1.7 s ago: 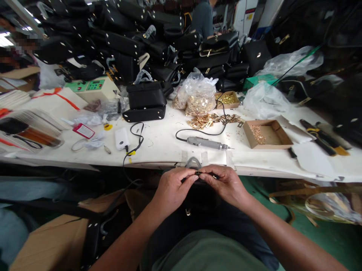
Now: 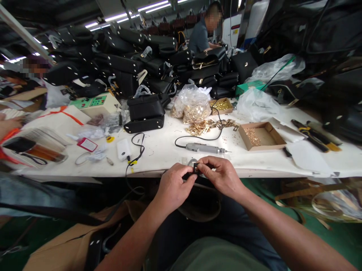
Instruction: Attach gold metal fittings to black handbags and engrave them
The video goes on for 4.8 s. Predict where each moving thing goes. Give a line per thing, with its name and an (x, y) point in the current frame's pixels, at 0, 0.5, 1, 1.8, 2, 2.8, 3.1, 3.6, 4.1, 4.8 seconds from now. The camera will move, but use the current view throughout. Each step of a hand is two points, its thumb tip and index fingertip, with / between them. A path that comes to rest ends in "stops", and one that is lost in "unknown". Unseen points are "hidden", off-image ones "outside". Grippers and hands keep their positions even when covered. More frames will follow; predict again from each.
black handbag with beige-lined flap: (200, 200) (199, 204) (201, 208) (202, 203) (201, 200) (200, 198) (198, 203) (205, 203) (209, 197) (200, 188)
gold clasp frame: (196, 168) (192, 173) (192, 179) (195, 181) (196, 179) (195, 184) (196, 191) (202, 180) (199, 169) (197, 163)
left hand: (193, 176)/(196, 174) (190, 180)/(191, 183) (192, 186)/(194, 189) (195, 186)/(196, 192) (196, 183)/(197, 189) (195, 190)/(197, 188) (195, 196)/(198, 181) (203, 197)/(204, 191) (204, 182)/(199, 166) (192, 174)/(195, 166)
right hand: (199, 166)/(198, 171) (195, 171)/(193, 176) (197, 185)/(192, 181) (197, 179)/(195, 179) (198, 175)/(196, 177) (196, 179)/(196, 182) (197, 191)/(197, 193) unknown

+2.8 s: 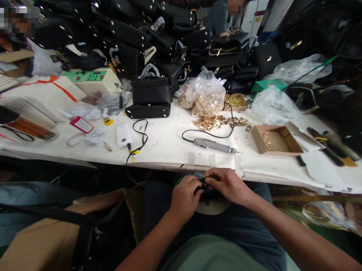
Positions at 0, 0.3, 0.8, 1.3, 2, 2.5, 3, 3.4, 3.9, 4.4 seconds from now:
black handbag with beige-lined flap: (208, 198) (208, 205) (210, 202) (217, 198) (208, 187) (208, 187) (210, 186) (210, 186) (208, 184) (208, 181)
gold clasp frame: (204, 183) (205, 191) (209, 178) (207, 167) (206, 160) stops
left hand: (201, 189)/(204, 187) (202, 196)/(207, 181) (208, 197)/(209, 190) (211, 182)/(207, 163) (199, 171)/(203, 164) (200, 171)/(205, 167) stops
right hand: (206, 178)/(205, 181) (209, 192)/(208, 194) unknown

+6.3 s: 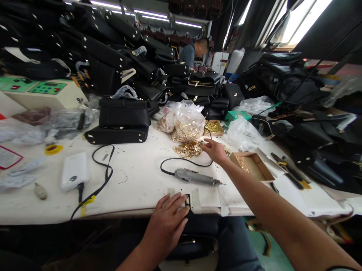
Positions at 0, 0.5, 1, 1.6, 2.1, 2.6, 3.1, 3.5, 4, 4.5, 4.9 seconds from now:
black handbag with beige-lined flap: (195, 241) (195, 241) (194, 244) (194, 239) (193, 235) stops
gold metal backing plate: (201, 143) hidden hidden (191, 198) stops
right hand: (204, 147)/(204, 141) (228, 155)/(227, 154) (228, 156)/(229, 156) (193, 196)/(191, 193) (191, 195)/(189, 195) (191, 196)/(188, 196) (191, 196)/(188, 196) (191, 196)/(189, 195) (192, 198)/(189, 198) (193, 198)/(188, 197) (194, 201)/(188, 198)

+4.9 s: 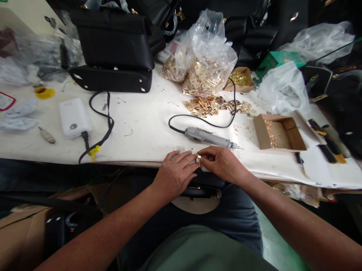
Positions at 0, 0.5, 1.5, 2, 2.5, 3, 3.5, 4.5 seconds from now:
right hand: (203, 161)/(196, 157) (204, 165)/(196, 160) (202, 162)/(196, 159) (201, 162)/(197, 159) (202, 163)/(198, 158) (202, 162)/(199, 159) (203, 162)/(199, 158) (215, 159)/(209, 155)

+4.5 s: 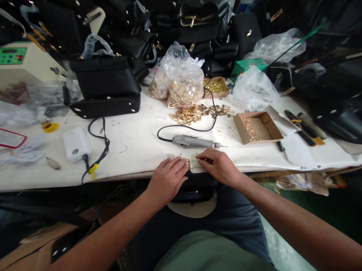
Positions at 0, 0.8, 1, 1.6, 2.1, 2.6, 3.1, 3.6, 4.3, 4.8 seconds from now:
gray corded electric screwdriver: (195, 142) (195, 142) (195, 142) (192, 141) (206, 118) (253, 105) (254, 104) (245, 105) (233, 117) (208, 135)
right hand: (200, 160)/(195, 157) (190, 165)/(188, 159) (190, 166)/(188, 160) (197, 154)/(193, 146) (211, 126)/(209, 124) (238, 100)/(240, 108) (237, 102)/(240, 110) (229, 102)/(233, 109) (215, 114)/(218, 125) (189, 134)/(195, 142)

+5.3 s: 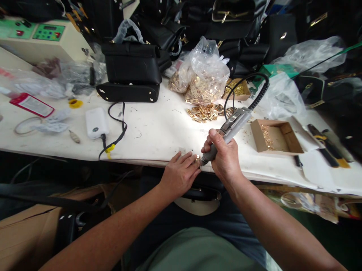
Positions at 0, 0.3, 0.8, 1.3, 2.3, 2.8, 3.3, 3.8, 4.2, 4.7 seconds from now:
gray corded electric screwdriver: (226, 135) (226, 135) (232, 127) (221, 129) (207, 129) (289, 105) (263, 108) (265, 105) (262, 108) (256, 114)
right hand: (210, 130)/(213, 140) (210, 131)/(212, 141) (213, 125)/(214, 135) (200, 130)/(203, 138) (189, 139)/(196, 145) (275, 100)/(265, 111) (248, 105)/(247, 113) (248, 104)/(252, 105) (245, 107)/(245, 110) (237, 113)/(236, 114)

